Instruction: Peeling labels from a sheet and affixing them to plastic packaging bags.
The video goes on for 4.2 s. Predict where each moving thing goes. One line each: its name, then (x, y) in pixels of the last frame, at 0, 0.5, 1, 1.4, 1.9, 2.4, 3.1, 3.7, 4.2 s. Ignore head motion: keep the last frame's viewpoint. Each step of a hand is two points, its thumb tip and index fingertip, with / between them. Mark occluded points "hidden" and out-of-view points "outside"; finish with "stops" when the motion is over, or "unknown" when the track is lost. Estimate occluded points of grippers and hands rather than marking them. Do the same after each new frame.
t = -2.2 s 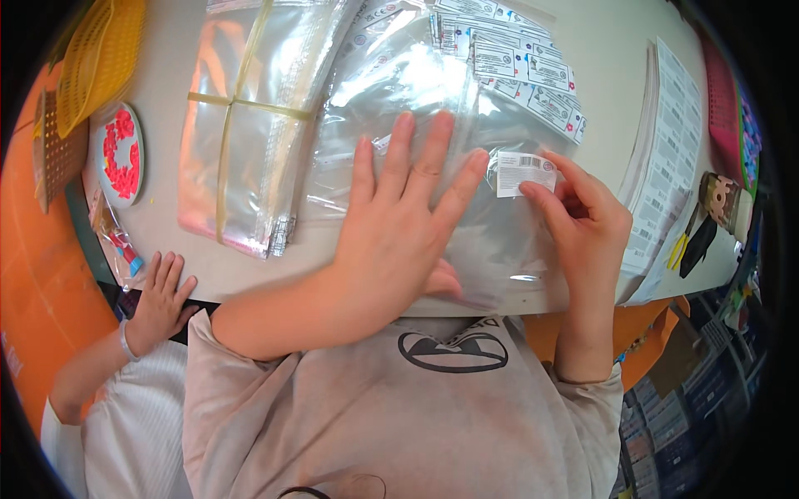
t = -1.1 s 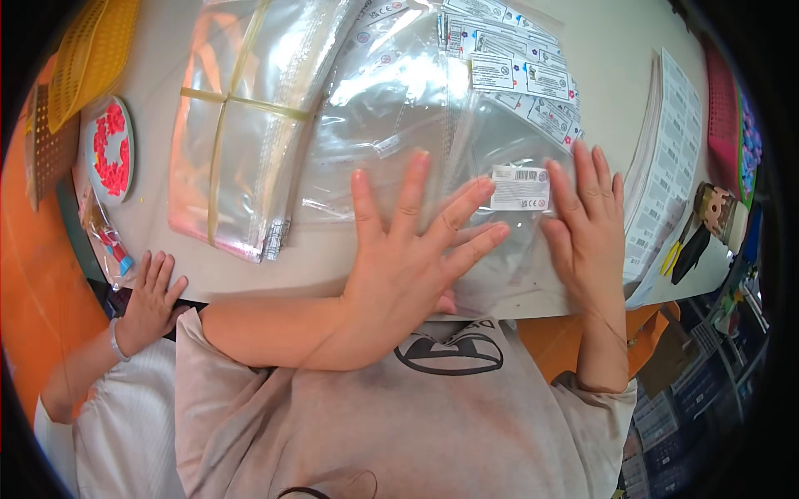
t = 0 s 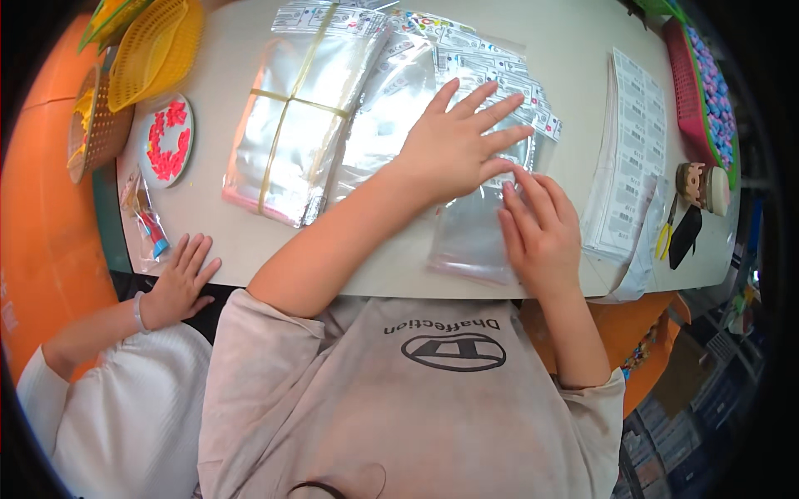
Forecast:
clear plastic bag with printed header: (487, 187) (494, 182) (494, 182) (498, 183) (533, 218) (533, 234) (559, 217) (544, 212) (557, 220)
white barcode label: (500, 176) (500, 167) (500, 167) (502, 164) (553, 206) (547, 220) (566, 209) (550, 200) (544, 197)
left hand: (512, 166)/(527, 128) (504, 200)/(525, 113) (506, 202)/(523, 111) (512, 187)/(505, 99) (553, 202)/(516, 118) (542, 215)/(515, 120) (537, 275)/(566, 252) (534, 253)/(552, 238) (529, 245)/(539, 230)
right hand: (510, 213)/(512, 189) (533, 194)/(531, 162) (537, 178)/(536, 164) (525, 175)/(533, 181) (595, 208)/(594, 193) (581, 242)/(599, 199) (600, 253)/(610, 201) (561, 246)/(583, 184) (560, 240)/(572, 192)

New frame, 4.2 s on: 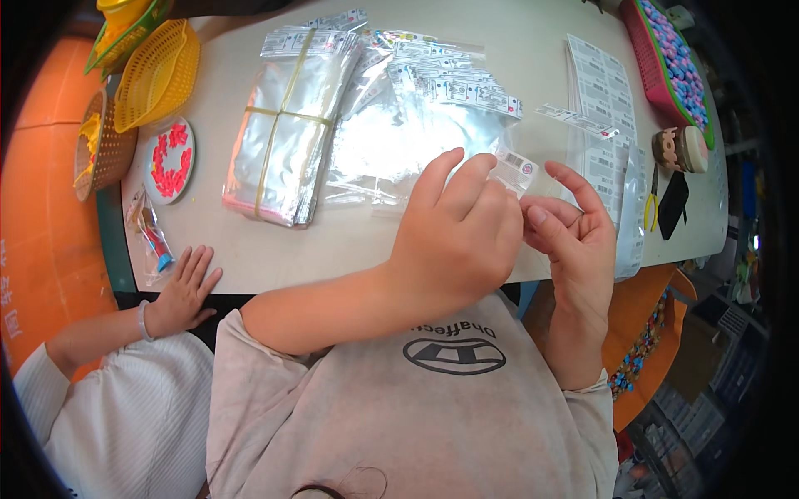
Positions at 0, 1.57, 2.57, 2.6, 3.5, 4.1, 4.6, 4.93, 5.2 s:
clear plastic bag with printed header: (531, 193) (469, 195) (458, 200) (457, 199) (368, 140) (364, 125) stops
white barcode label: (513, 171) (466, 204) (465, 190) (464, 187) (409, 136) (368, 103) stops
partly used label sheet: (632, 212) (632, 212) (632, 212) (632, 212) (632, 212) (632, 212) (647, 196) (528, 87) (494, 64)
clear plastic bag with printed header: hidden (470, 159) (470, 159) (470, 159) (482, 174) (491, 176) (475, 169) stops
left hand: (506, 219)/(512, 201) (458, 158)/(457, 161) (443, 175)/(430, 171) (441, 173)/(429, 168) (355, 134)/(353, 110) (460, 210)/(471, 161) (480, 216)/(479, 165) (503, 95)/(496, 97) (473, 88)/(486, 94)
right hand: (535, 210)/(542, 167) (516, 184)/(521, 164) (501, 156)/(501, 142) (508, 152)/(509, 136) (471, 198)/(479, 140) (504, 210)/(505, 162) (620, 208)/(631, 202) (505, 173)/(503, 146) (519, 111)/(523, 83)

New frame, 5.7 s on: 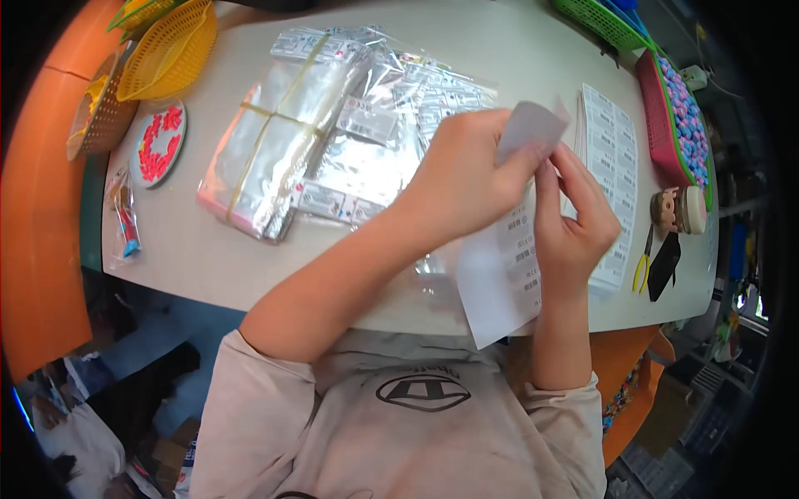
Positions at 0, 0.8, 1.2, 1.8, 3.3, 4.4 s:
partly used label sheet: (506, 237) (504, 251) (503, 251) (500, 252) (592, 197) (592, 197)
white barcode label: hidden hidden hidden hidden (518, 215) (544, 130)
clear plastic bag with printed header: (468, 211) (468, 211) (468, 211) (468, 211) (468, 211) (456, 193)
left hand: (535, 150)/(533, 147) (511, 165)/(519, 139) (513, 173)/(522, 155) (509, 176)/(514, 164) (488, 196)/(483, 164) (467, 283)/(481, 202)
right hand: (542, 164)/(555, 143) (542, 175)/(541, 160) (533, 183)/(533, 167) (531, 184)/(530, 172) (524, 227)/(529, 225) (563, 171)/(558, 148)

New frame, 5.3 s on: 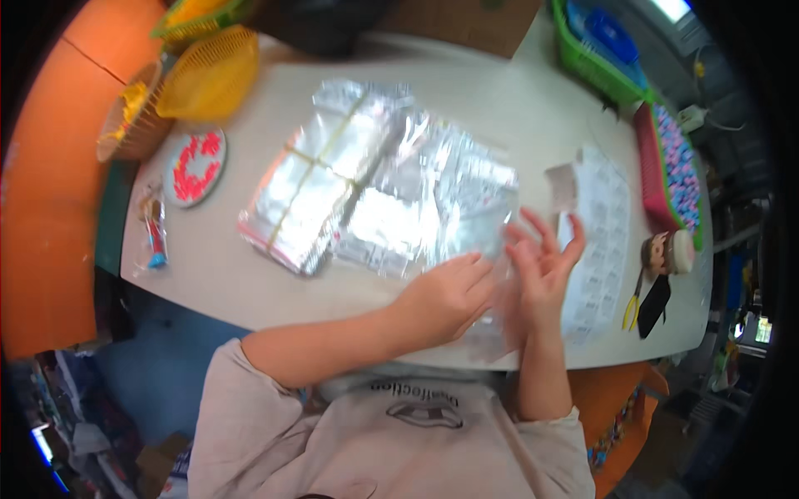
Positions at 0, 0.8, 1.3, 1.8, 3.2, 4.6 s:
white barcode label: (563, 186) (568, 196) (502, 250) (509, 255) (481, 257) (483, 254)
left hand: (485, 309)/(490, 282) (474, 329)/(482, 288) (472, 360)/(486, 300) (465, 360)/(478, 308) unknown
right hand: (527, 239)/(568, 207) (579, 234)/(584, 213) (527, 242)/(518, 240) (533, 249)/(526, 248) (506, 255)/(503, 255) (503, 252)/(505, 252)

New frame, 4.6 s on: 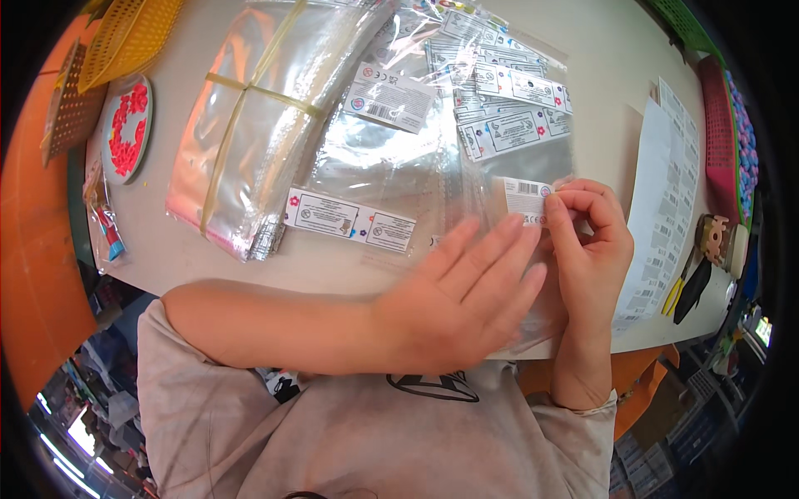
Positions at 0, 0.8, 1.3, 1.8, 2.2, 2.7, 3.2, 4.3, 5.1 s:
partly used label sheet: (660, 210) (660, 210) (660, 210) (660, 210) (660, 210) (643, 217) (629, 235) stops
white barcode label: (527, 201) (521, 207) (521, 207) (562, 190) (395, 110) (425, 121) stops
clear plastic bag with printed header: (521, 203) (521, 203) (520, 204) (545, 194) (392, 119) (414, 124) stops
left hand: (501, 335)/(525, 270) (484, 309)/(506, 233) (485, 309)/(505, 233) (513, 238)/(510, 127) (362, 91)/(346, 7) (482, 279)/(505, 234) (629, 242)/(604, 185) (642, 226)/(633, 197) (629, 235)/(621, 196)
right hand: (554, 201)/(557, 201) (560, 200)/(582, 192) (582, 192)/(582, 204) (600, 211)/(598, 217) (533, 209)/(540, 179) (630, 244)/(656, 225) (644, 263)/(657, 245) (625, 265)/(640, 255) (622, 269)/(631, 258)

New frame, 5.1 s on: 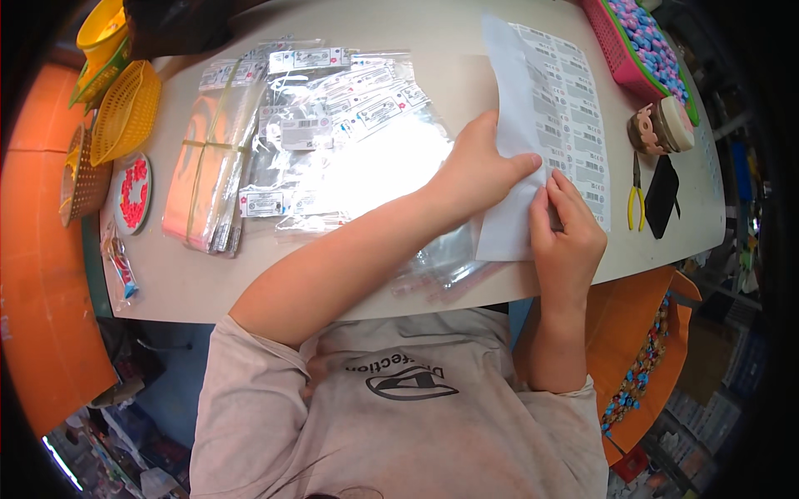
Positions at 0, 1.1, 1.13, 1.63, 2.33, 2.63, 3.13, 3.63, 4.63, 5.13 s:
partly used label sheet: (521, 150) (531, 152) (531, 151) (555, 122) (550, 112) stops
white barcode label: hidden (574, 199) (583, 198) (623, 199) (491, 169) (455, 170) (461, 206) (515, 151) (419, 192) (417, 190)
clear plastic bag with printed header: (415, 178) (415, 178) (415, 178) (415, 178) (415, 178) (415, 178) (415, 178) (426, 185) (394, 182) (394, 182)
left hand: (532, 158)/(516, 133) (529, 143)/(514, 127) (531, 142)/(516, 125) (569, 140)/(526, 85) (433, 166)/(417, 150) (454, 179)/(446, 173) (435, 197)/(442, 191) (449, 227)/(452, 185) (394, 254)/(373, 151) (394, 258)/(367, 144)
right hand: (544, 193)/(550, 180) (587, 196)/(585, 189) (600, 199)/(597, 192) (629, 207)/(631, 199) (503, 181)/(508, 174) (449, 202)/(451, 177) (484, 181)/(487, 174) (540, 142)/(539, 139) (444, 168)/(445, 166) (436, 169)/(439, 166)

